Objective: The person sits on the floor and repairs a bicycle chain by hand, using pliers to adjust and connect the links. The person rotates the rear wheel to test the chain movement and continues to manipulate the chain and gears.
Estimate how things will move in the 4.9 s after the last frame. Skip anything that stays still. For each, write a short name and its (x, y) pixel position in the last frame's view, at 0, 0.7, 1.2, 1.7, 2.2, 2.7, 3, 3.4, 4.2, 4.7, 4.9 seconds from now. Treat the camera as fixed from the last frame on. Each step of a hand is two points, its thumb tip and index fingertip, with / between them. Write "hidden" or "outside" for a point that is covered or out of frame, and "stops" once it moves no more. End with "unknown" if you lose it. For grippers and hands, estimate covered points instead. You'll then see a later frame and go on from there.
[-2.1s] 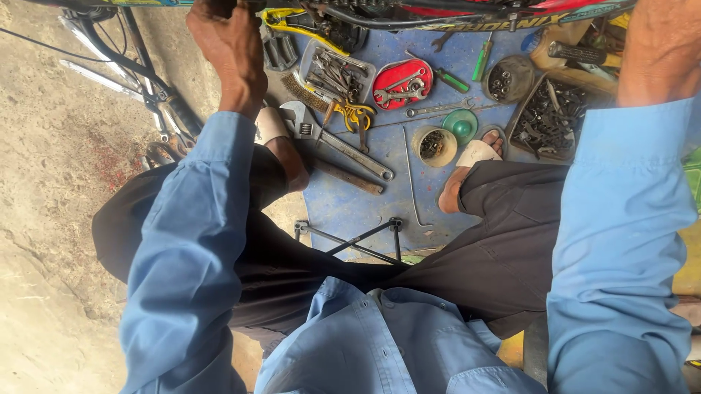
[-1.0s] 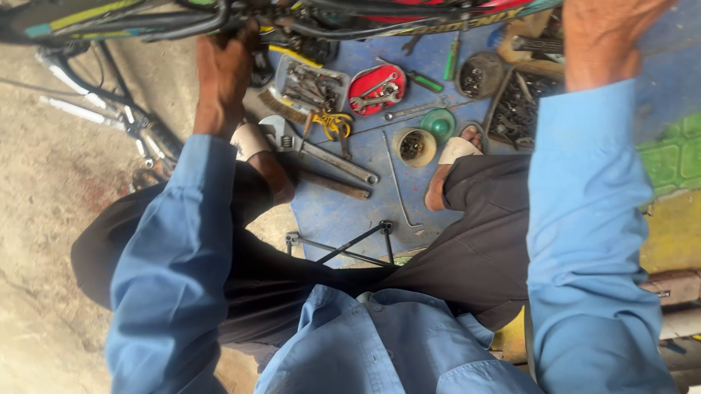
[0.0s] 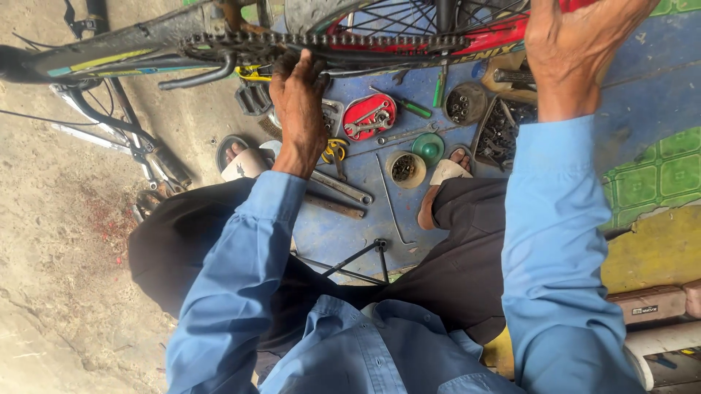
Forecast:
bicycle wheel with red rim and fat tire: (449, 22) outside (446, 1) (440, 9) outside stops
black bicycle crank with chainring: (225, 63) (225, 63) (225, 63) (225, 63) (225, 63) (219, 82) (220, 86) (220, 76) (224, 77) (225, 70) (227, 67)
metal bicycle chain: (326, 39) (318, 38) (321, 37) (320, 34) (315, 24) (315, 24) (317, 42) (317, 32) stops
left hand: (303, 56)/(304, 50) (284, 41)/(316, 35) (282, 35)/(310, 28) (278, 29)/(318, 29) (382, 112)/(380, 112) (184, 78)/(161, 69) (213, 103)/(196, 90) (283, 74)/(288, 78) (290, 74)/(289, 80) (280, 65)/(283, 73) (281, 63)/(284, 70)
right hand: (545, 3)/outside outside outside outside (536, 29)/(536, 25) (446, 69)/(448, 59) (451, 63)/(453, 51) (449, 62)/(451, 51) (418, 101)/(431, 90) (404, 118)/(417, 100) (402, 115)/(416, 100)

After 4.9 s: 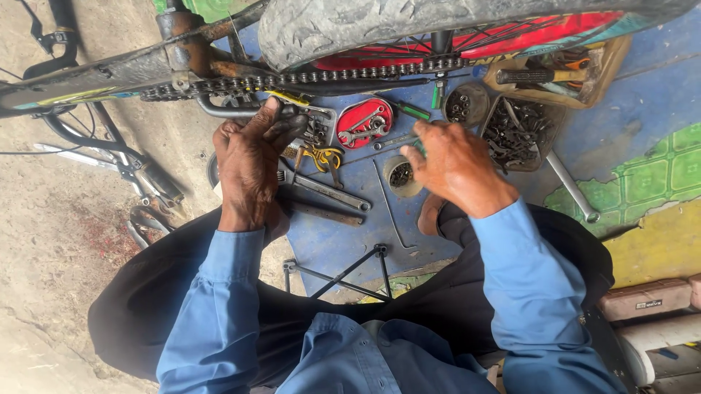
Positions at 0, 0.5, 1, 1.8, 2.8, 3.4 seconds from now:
black bicycle crank with chainring: (208, 103) (208, 101) (200, 99) (213, 95) (226, 89) (212, 95)
left hand: (268, 103)/(271, 110) (268, 100)/(273, 109) (274, 100)/(277, 103) (266, 101)/(258, 102) (210, 121)/(200, 110) (163, 118)/(173, 118)
right hand: (404, 147)/(419, 127) (694, 16)/outside (646, 21)/outside (665, 46)/(678, 19) (672, 31)/(672, 8) (696, 23)/outside

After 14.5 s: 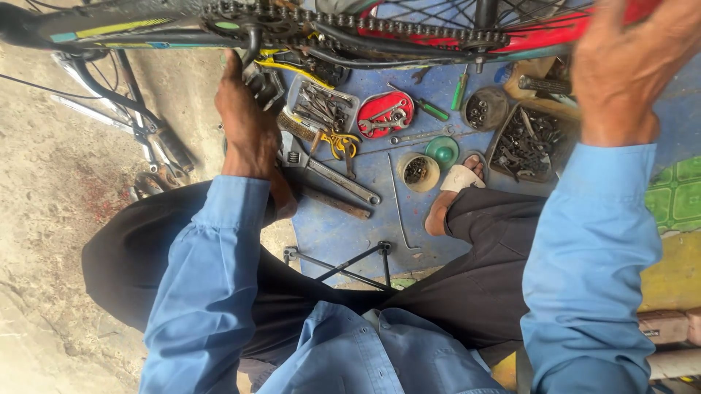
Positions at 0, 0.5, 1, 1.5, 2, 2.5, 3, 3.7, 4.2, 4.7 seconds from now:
black bicycle crank with chainring: (254, 38) (246, 40) (239, 37) (238, 35) (235, 33) (237, 33) (237, 41) (242, 37) stops
left hand: (226, 55)/(247, 72) (237, 39)/(230, 35) (232, 34)/(226, 35) (246, 31)/(232, 24) (246, 27)/(244, 25) (234, 45)/(240, 58) (227, 40)/(235, 41) (235, 35)/(245, 39) (229, 34)/(245, 35) (231, 34)/(246, 31)
right hand: (617, 19)/outside (679, 65)/outside (615, 11)/outside (620, 88)/(630, 91) (644, 45)/(691, 8) (604, 82)/(630, 74) (542, 88)/(566, 76) (697, 35)/outside outside (669, 6)/outside

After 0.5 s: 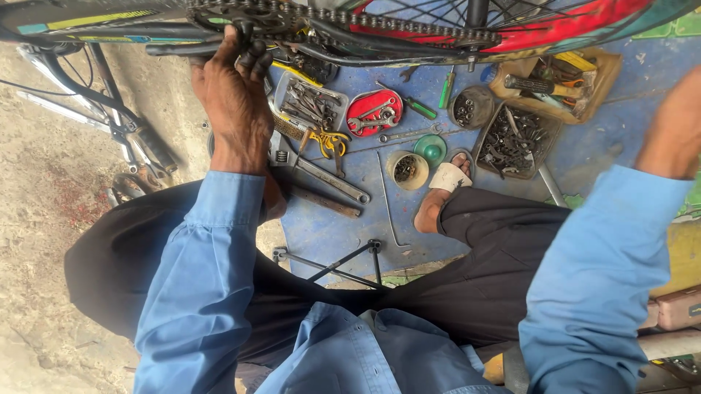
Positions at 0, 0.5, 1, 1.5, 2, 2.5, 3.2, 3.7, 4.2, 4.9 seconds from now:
metal bicycle chain: (350, 19) (349, 17) (346, 22) (343, 20) (355, 17) (347, 28) (351, 21) (354, 21) (361, 19) (365, 20)
left hand: (226, 35)/(218, 30) (221, 29)/(214, 30) (235, 26)/(221, 19) (236, 21)/(233, 20) (223, 41)/(229, 54) (216, 35)/(224, 36) (224, 30)/(235, 34) (218, 29)/(235, 30) (221, 29)/(235, 25) (221, 29)/(238, 25)
right hand: (666, 61)/(695, 32) (608, 8)/outside (610, 84)/(619, 87) (635, 42)/(681, 5) (593, 78)/(618, 70) (535, 84)/(557, 73) (684, 32)/outside outside (657, 3)/outside (675, 19)/outside

